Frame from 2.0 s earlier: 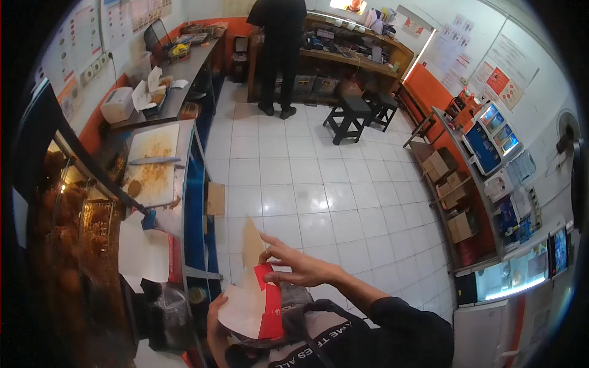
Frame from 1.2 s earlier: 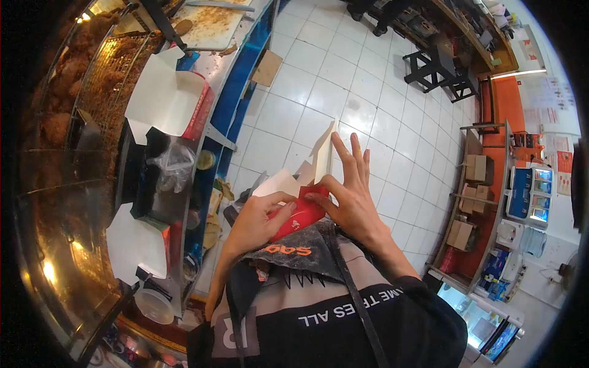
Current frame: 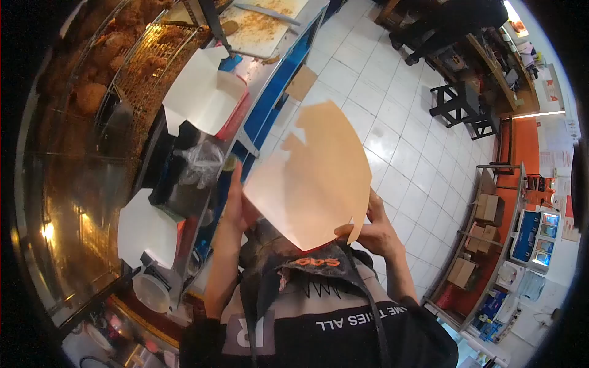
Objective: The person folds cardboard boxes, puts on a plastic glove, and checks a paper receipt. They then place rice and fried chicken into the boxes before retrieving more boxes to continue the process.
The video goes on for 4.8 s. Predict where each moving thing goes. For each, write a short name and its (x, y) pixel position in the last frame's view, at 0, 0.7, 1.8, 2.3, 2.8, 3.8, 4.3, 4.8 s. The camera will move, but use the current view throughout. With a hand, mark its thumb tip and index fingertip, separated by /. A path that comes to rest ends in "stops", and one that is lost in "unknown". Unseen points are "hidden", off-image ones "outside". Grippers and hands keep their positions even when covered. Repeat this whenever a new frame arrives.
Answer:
red and white cardboard box: (304, 189) (315, 181) (286, 201) (289, 202) (292, 208) (232, 257) (169, 223) (177, 162)
clear plastic glove: (201, 164) (201, 164) (201, 164) (201, 164) (201, 164) (201, 164) (204, 162) (268, 101)
left hand: (247, 167)/(273, 166) (273, 183)/(268, 157) (278, 191)/(271, 181) (285, 192)/(266, 180) (284, 197)/(262, 180) (218, 257)/(216, 251) (160, 247)/(158, 240) (178, 190)/(174, 207)
right hand: (340, 235)/(341, 218) (338, 192)/(329, 154) (307, 168)/(289, 159) (313, 185)/(292, 176) (289, 197)/(260, 182) (238, 233)/(226, 223) (210, 163)/(216, 154) (271, 98)/(270, 95)

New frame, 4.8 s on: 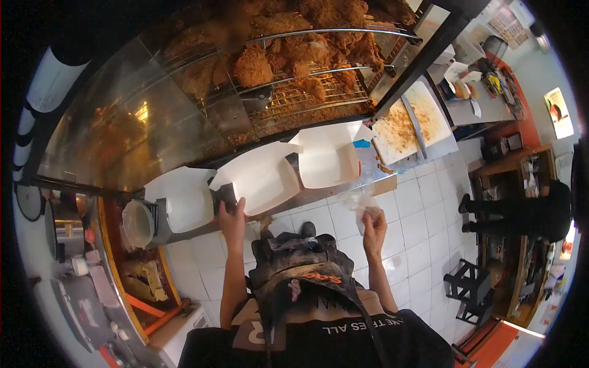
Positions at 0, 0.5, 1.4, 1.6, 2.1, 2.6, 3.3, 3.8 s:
clear plastic glove: (359, 203) (309, 192) (297, 178) (305, 171) (321, 181) (335, 187) (312, 207) (322, 205)
left hand: (241, 200)/(223, 200) (310, 229)/(294, 215) (312, 233)/(303, 226) (302, 225)/(300, 218) (321, 249)/(330, 240) (266, 196)/(271, 198) (327, 256)/(325, 246) (288, 231)/(279, 219)
right hand: (366, 213)/(367, 209) (313, 207)/(313, 178) (313, 211)/(296, 180) (321, 197)/(287, 187) (355, 194)/(327, 167) (379, 203)/(348, 173) (323, 211)/(313, 180) (349, 208)/(339, 176)

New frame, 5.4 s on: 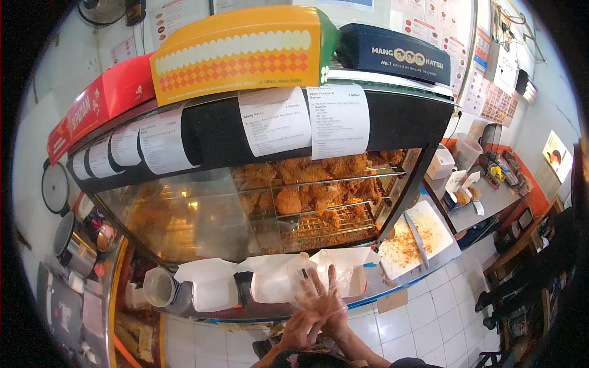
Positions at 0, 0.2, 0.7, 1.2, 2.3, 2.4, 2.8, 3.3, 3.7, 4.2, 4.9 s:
wrapped white rice ball: hidden hidden hidden hidden (87, 347) (87, 347) (103, 354) (291, 337) (325, 281) (330, 281) (331, 278)
wrapped white rice ball: hidden hidden hidden hidden (85, 353) (91, 356) (110, 363) outside (254, 294) (266, 284) (264, 282)
left hand: (325, 325)/(324, 319) (333, 341)/(335, 333) (299, 341)/(299, 339) outside (92, 352)/(90, 360) (100, 357)/(94, 363) (116, 365)/(113, 365) (170, 367)/(172, 357) (267, 294)/(250, 280) (282, 290)/(264, 275) (277, 290)/(257, 274)
right hand: (321, 300)/(315, 283) (305, 301)/(305, 281) (348, 284)/(332, 285) (182, 347)/(180, 322) (87, 348)/(81, 342) (87, 349)/(81, 342) (99, 357)/(98, 352) (283, 328)/(319, 321) (319, 283)/(345, 272) (320, 279)/(344, 266) (318, 286)/(339, 265)

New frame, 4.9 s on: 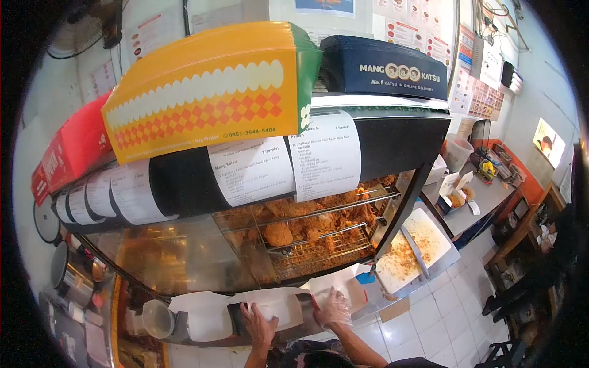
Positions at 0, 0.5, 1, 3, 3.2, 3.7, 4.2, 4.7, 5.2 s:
fried chicken piece: hidden hidden hidden hidden hidden (371, 214) (373, 221) (356, 284) (345, 294)
left hand: (276, 317)/(255, 304) (282, 319)/(259, 306) (85, 348)/(69, 332) (186, 319)/(176, 310) (247, 320)/(240, 312) (275, 330)/(267, 321) (289, 331)/(282, 320) (263, 324)/(257, 316) (254, 328)/(247, 319)
right hand: (317, 311)/(337, 288) (318, 312)/(339, 288) (461, 243)/(467, 221) (387, 274)/(409, 246) (366, 253)/(380, 234) (357, 217)/(371, 206) (374, 222)/(384, 211) (354, 288)/(361, 276) (356, 294)/(359, 287)

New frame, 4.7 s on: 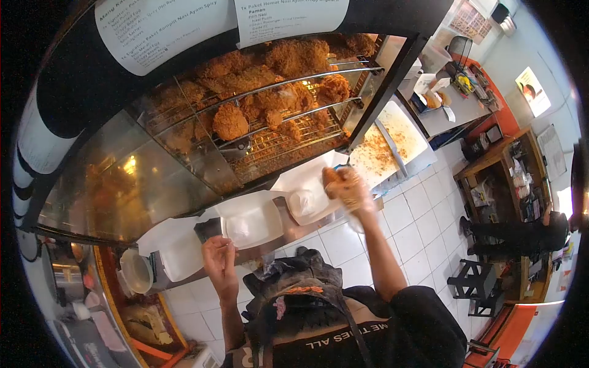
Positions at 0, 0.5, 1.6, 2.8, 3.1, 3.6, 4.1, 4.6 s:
fried chicken piece: (333, 179) (320, 192) (321, 196) (321, 196) (321, 196) (321, 196) (321, 196) hidden
fried chicken piece: (334, 88) (334, 88) (357, 91) (259, 227) stops
paper receipt: (290, 17) (290, 17) (290, 17) (290, 17) (290, 17) (292, 23) (294, 75) (318, 130)
left hand: (232, 246)/(223, 237) (223, 252)/(213, 244) (216, 255)/(208, 248) (186, 237)/(189, 240) (128, 203)/(130, 188) (234, 136)/(206, 98) (265, 77)/(262, 47) (259, 78)/(287, 59)
right hand: (331, 184)/(336, 170) (333, 191)/(334, 183) (351, 88)/(356, 81) (345, 141)/(347, 122) (367, 27)/(377, 7) (342, 34)/(340, 36) (345, 106)/(343, 105) (355, 184)/(356, 181)

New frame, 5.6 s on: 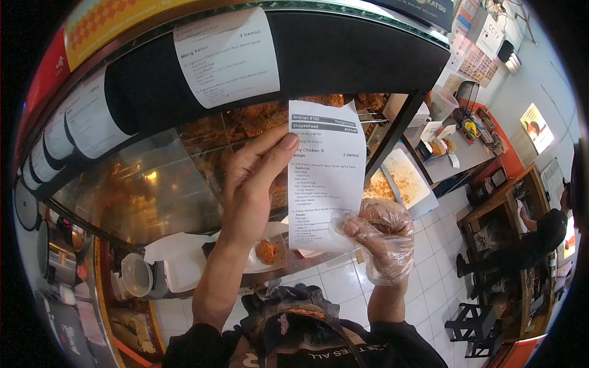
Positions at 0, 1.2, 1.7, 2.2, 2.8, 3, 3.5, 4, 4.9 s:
right hand: (344, 228)/(348, 222) (342, 233)/(346, 223) (342, 236)/(348, 230) (348, 230)/(353, 216) (354, 229)/(352, 209) stops

